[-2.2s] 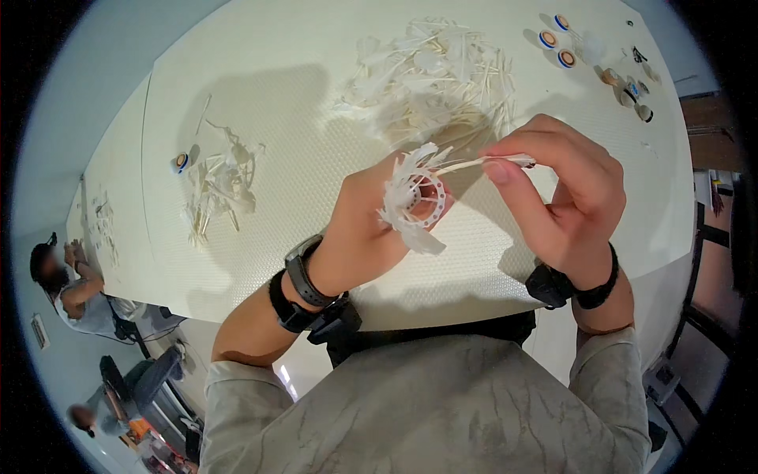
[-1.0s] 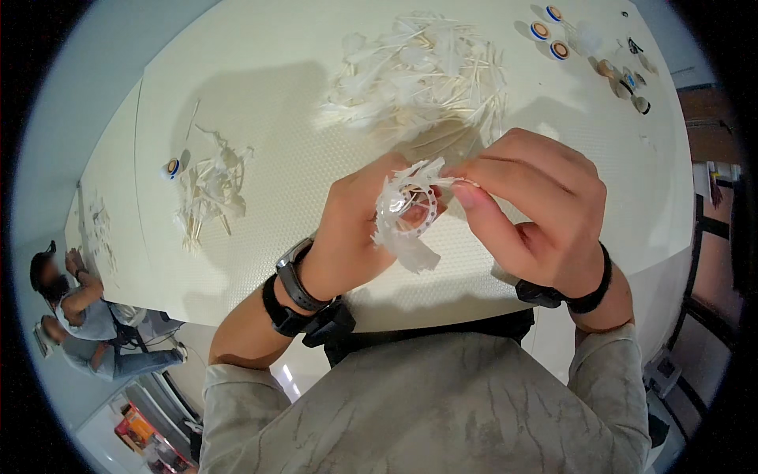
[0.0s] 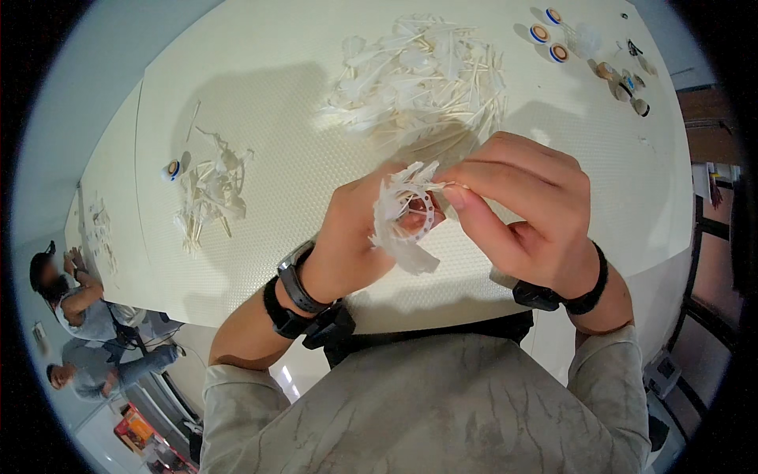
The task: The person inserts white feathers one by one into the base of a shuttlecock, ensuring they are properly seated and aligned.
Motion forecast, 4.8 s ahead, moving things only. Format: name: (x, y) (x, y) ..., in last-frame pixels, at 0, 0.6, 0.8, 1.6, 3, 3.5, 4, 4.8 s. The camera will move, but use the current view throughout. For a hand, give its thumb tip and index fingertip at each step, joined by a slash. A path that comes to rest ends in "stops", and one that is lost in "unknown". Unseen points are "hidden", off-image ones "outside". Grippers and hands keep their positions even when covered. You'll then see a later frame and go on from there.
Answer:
partly feathered shuttlecock: (405, 214) (403, 220) (403, 224) (373, 189) (344, 163) (355, 193) (362, 192) (354, 196)
white feather: hidden hidden hidden hidden (438, 152) (448, 153) (466, 148) (463, 156)
left hand: (426, 218)/(425, 186) (425, 227)/(427, 199) (427, 226)/(427, 192) (407, 202)/(399, 180) (379, 167)/(387, 173) (400, 195)/(404, 183) (413, 186)/(414, 170) (400, 195)/(402, 186)
right hand: (463, 190)/(455, 178) (454, 200)/(456, 187) (456, 204)/(455, 191) (490, 104)/(492, 94) (473, 146)/(457, 126) (441, 173)/(442, 154) (465, 149)/(472, 141) (473, 162)/(470, 146)

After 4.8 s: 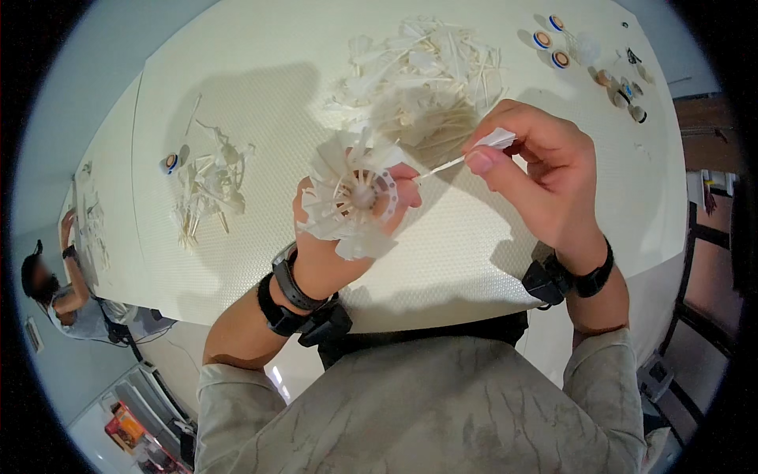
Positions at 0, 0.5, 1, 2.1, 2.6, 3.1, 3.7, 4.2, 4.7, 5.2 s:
partly feathered shuttlecock: (356, 193) (353, 198) (340, 184) (369, 195) (390, 215) (404, 211) (408, 223) (404, 221) (378, 195) (375, 214)
white feather: (468, 156) (471, 155) (464, 166) (487, 167) (484, 164) (477, 175) (459, 194) (454, 199) (460, 205) (482, 181)
left hand: (403, 194)/(405, 185) (390, 199)/(392, 187) (393, 194)/(389, 170) (398, 196)/(401, 168) (415, 206)/(419, 184) (425, 204)/(419, 183) (434, 221)/(428, 189) (439, 222)/(433, 195) (431, 223)/(427, 198) (427, 222)/(424, 200)
right hand: (477, 163)/(475, 147) (468, 162)/(472, 151) (476, 164)/(469, 147) (473, 171)/(478, 159) (476, 170)/(473, 160) (479, 181)/(481, 167) (483, 199)/(481, 184) (476, 210)/(478, 194) (486, 209)/(483, 195) (448, 212)/(446, 185)

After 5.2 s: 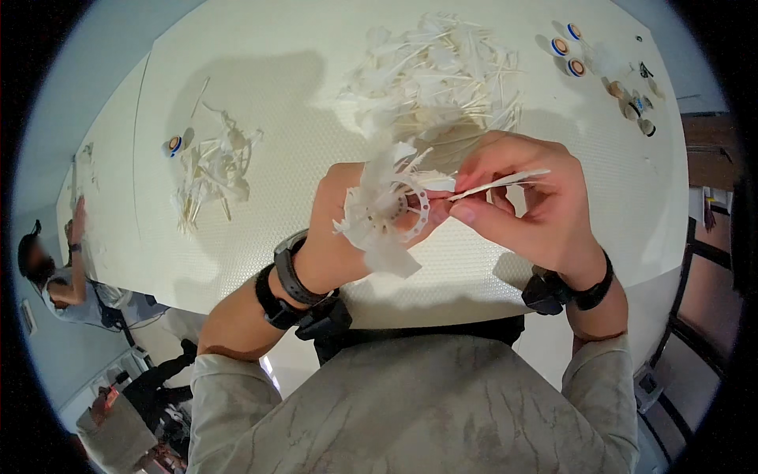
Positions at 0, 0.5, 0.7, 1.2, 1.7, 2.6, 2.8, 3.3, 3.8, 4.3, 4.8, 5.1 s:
partly feathered shuttlecock: (386, 209) (387, 220) (389, 220) (391, 240) (415, 230) (448, 223) (452, 223) (454, 226) (450, 224) (443, 232) (439, 225) (435, 222)
white feather: (499, 182) (508, 181) (514, 182) (506, 210) (515, 208) (517, 188) (517, 187) (516, 194) (513, 207) (511, 208) (497, 187) (487, 188)
left hand: (438, 220)/(436, 197) (439, 218)/(424, 184) (440, 225)/(429, 184) (430, 227)/(431, 199) (436, 227)/(441, 190) (448, 234)/(453, 183) (451, 227)/(456, 178) (450, 228)/(453, 178) (466, 227)/(458, 173) (459, 242)/(446, 172) (446, 248)/(433, 180) (454, 254)/(432, 190)
right hand: (461, 212)/(463, 185) (472, 199)/(476, 191) (475, 198)/(477, 189) (471, 217)/(472, 202) (467, 214)/(477, 199) (470, 215)/(473, 197) (468, 204)/(470, 185) (467, 201)/(467, 182) (485, 210)/(486, 198) (489, 224)/(499, 207) (486, 197)/(490, 189) (481, 203)/(488, 184)

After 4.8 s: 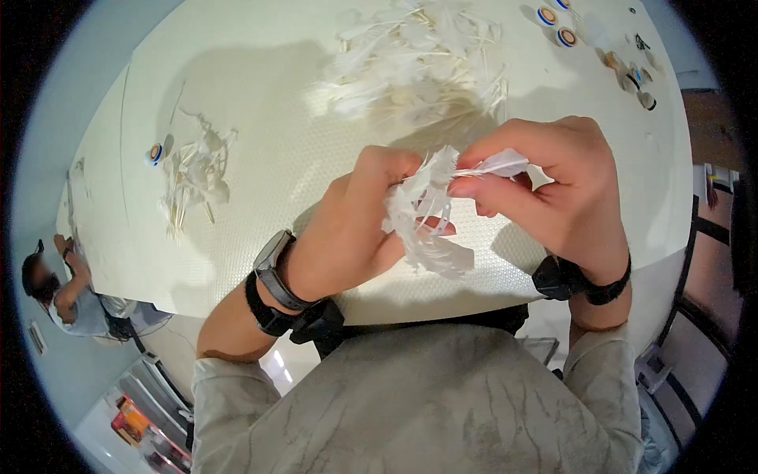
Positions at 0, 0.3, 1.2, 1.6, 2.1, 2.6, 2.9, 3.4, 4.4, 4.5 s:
partly feathered shuttlecock: (423, 213) (419, 211) (442, 227) (459, 244) (473, 286) (476, 296) (478, 297) (465, 267) (456, 255) (455, 255)
white feather: (481, 169) (470, 171) (488, 187) hidden hidden hidden hidden hidden hidden hidden
left hand: (434, 238)/(411, 166) (441, 243)/(414, 176) (422, 222)/(428, 138) (413, 216)/(458, 147) (432, 240)/(478, 199) (430, 248)/(439, 234) (440, 255)/(474, 223) (430, 235)/(471, 171) (414, 227)/(464, 173) (413, 225)/(459, 171)
right hand: (470, 181)/(472, 172) (464, 188)/(470, 166) (454, 218)/(449, 186) (448, 225)/(450, 200) (484, 253)/(472, 225) (462, 272)/(469, 236) (463, 272)/(477, 231) (468, 252)/(467, 210) (460, 239)/(442, 204) (457, 235)/(442, 202)

